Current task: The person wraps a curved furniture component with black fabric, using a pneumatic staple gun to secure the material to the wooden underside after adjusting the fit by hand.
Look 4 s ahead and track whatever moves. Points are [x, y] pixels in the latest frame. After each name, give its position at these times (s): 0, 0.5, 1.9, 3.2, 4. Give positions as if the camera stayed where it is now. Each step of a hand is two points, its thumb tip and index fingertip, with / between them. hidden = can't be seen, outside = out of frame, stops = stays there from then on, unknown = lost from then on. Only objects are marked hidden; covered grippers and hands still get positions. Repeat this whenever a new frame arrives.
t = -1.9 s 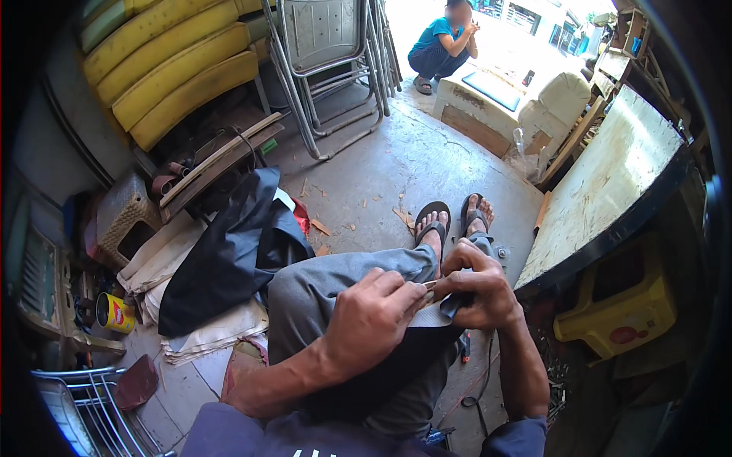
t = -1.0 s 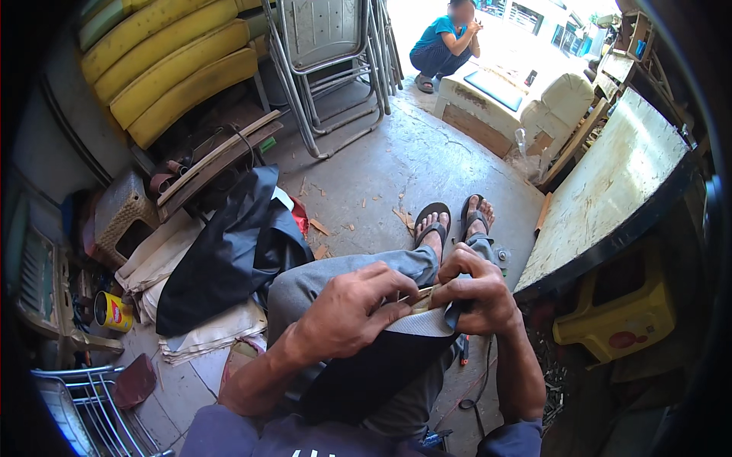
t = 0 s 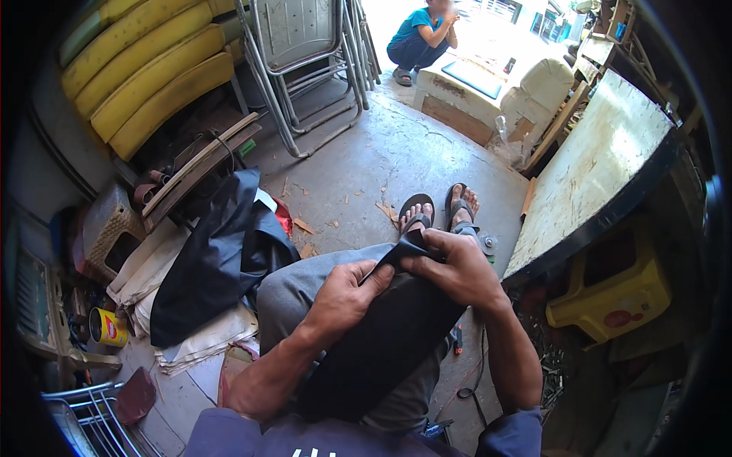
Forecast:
curved wooden panel covered in black fabric: [383, 337] [384, 344] [397, 347] [404, 351] [410, 332]
left hand: [390, 271]/[397, 281] [391, 297]/[393, 278] [398, 336]/[412, 313] [405, 340]/[413, 316] [390, 297]/[391, 278]
right hand: [409, 266]/[415, 254] [415, 286]/[408, 269] [424, 258]/[413, 242] [421, 288]/[422, 277] [489, 247]/[498, 234]

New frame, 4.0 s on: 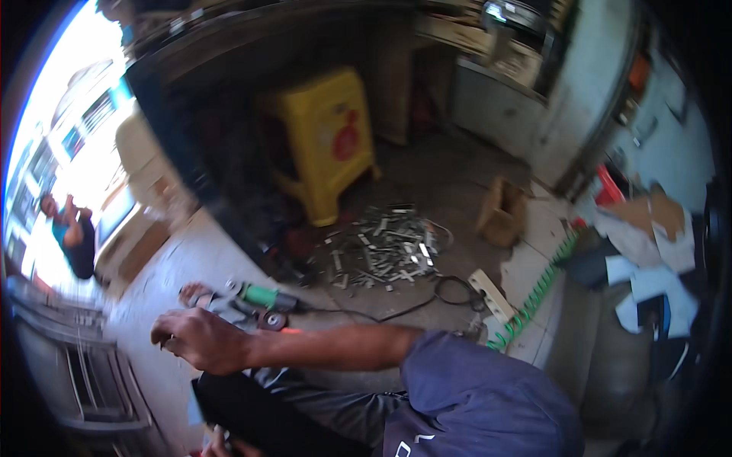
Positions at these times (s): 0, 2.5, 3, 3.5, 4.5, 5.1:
curved wooden panel covered in black fabric: [265, 417] hidden [271, 235] [274, 242] outside outside
right hand: [180, 352]/[170, 340] [605, 165]/[608, 172] [633, 158]/[635, 165] [563, 136]/[559, 123] outside outside

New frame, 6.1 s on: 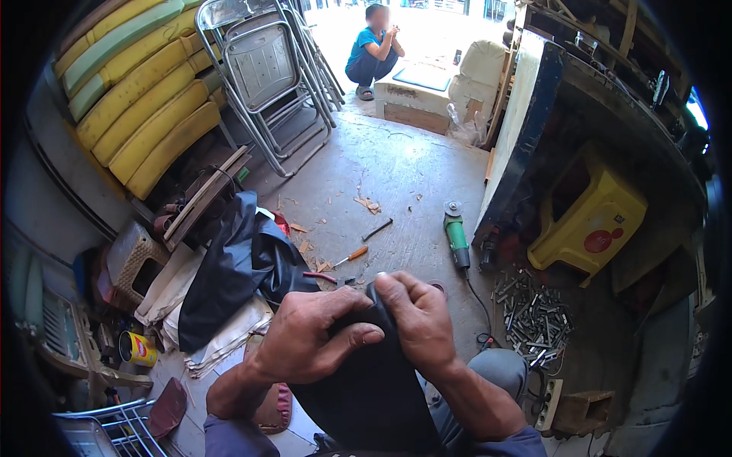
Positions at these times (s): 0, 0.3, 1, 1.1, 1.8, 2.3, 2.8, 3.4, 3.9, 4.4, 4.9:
curved wooden panel covered in black fabric: [368, 383] [361, 384] [341, 386] [345, 395] [362, 404] [368, 407] [366, 401] [361, 377] [349, 392] [337, 391] [329, 397]
left hand: [378, 335]/[366, 312] [370, 322]/[348, 283] [382, 342]/[405, 317] [375, 357]/[402, 334] [336, 344]/[339, 343] [337, 347]/[367, 336] [351, 326]/[347, 284] [386, 273]/[359, 315] [359, 286]/[381, 313] [349, 280]/[358, 302] [341, 300]/[362, 305]
right hand: [380, 277]/[364, 290] [356, 282]/[335, 292] [369, 383]/[359, 346] [372, 377]/[381, 359] [384, 363]/[378, 342] [382, 321]/[374, 291] [447, 288]/[451, 274] unknown

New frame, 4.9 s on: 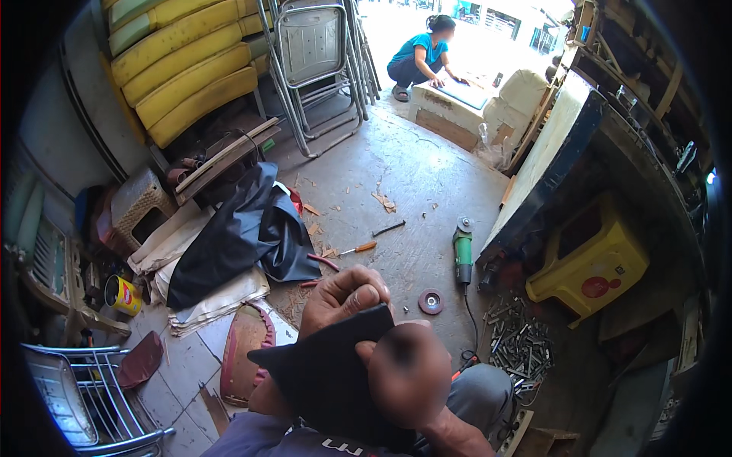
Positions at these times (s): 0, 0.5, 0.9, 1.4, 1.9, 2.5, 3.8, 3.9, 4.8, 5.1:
curved wooden panel covered in black fabric: [329, 379] [339, 392] [353, 395] [506, 427] [495, 424] [484, 406] [435, 376] stops
blue pneumatic staple gun: hidden hidden hidden [481, 419] [481, 419] [481, 419] [520, 429] [520, 429] [518, 442] [533, 444]
left hand: [363, 286]/[380, 294] [358, 330]/[380, 334] [389, 337]/[406, 340] [577, 383]/[583, 374] [548, 410]/[556, 402] [529, 396]/[534, 391] [492, 399]/[503, 393] [493, 399]/[504, 393] [496, 401]/[508, 394] [499, 411]/[517, 403]
right hand: [364, 343]/[387, 336] [368, 361]/[389, 355] [388, 364]/[409, 351] [544, 370]/[535, 363] [531, 428]/[534, 414] [509, 421]/[511, 408] [513, 439]/[526, 424] [513, 439]/[526, 424] [507, 452]/[523, 437] [517, 456]/[538, 439]

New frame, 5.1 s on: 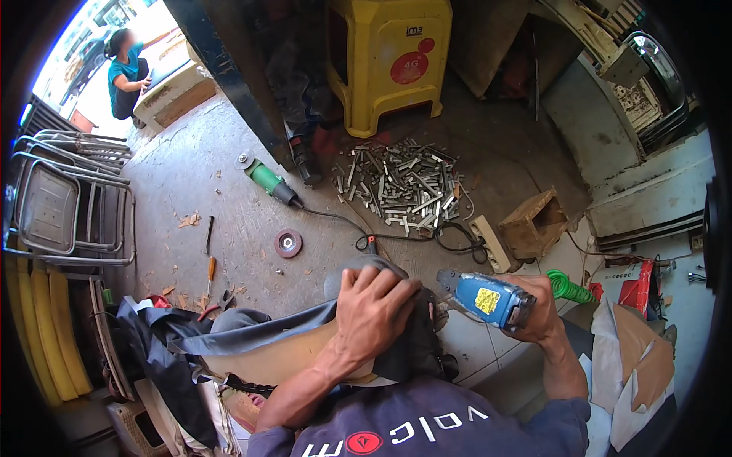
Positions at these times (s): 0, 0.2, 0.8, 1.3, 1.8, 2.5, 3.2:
blue pneumatic staple gun: [485, 299] [481, 298] [451, 326] [457, 322] [437, 335] [440, 339] [435, 351]
left hand: [407, 304]/[414, 283] [406, 312]/[411, 305] [398, 325]/[388, 335] [395, 336]/[396, 318] [389, 328]/[387, 327] [390, 328]/[387, 323] [367, 316]/[378, 296]
right hand: [485, 317]/[489, 283] [486, 311]/[486, 283] [462, 328]/[458, 299] [470, 322]/[464, 297] [460, 334]/[443, 306] [456, 337]/[449, 314] [437, 363]/[444, 328]

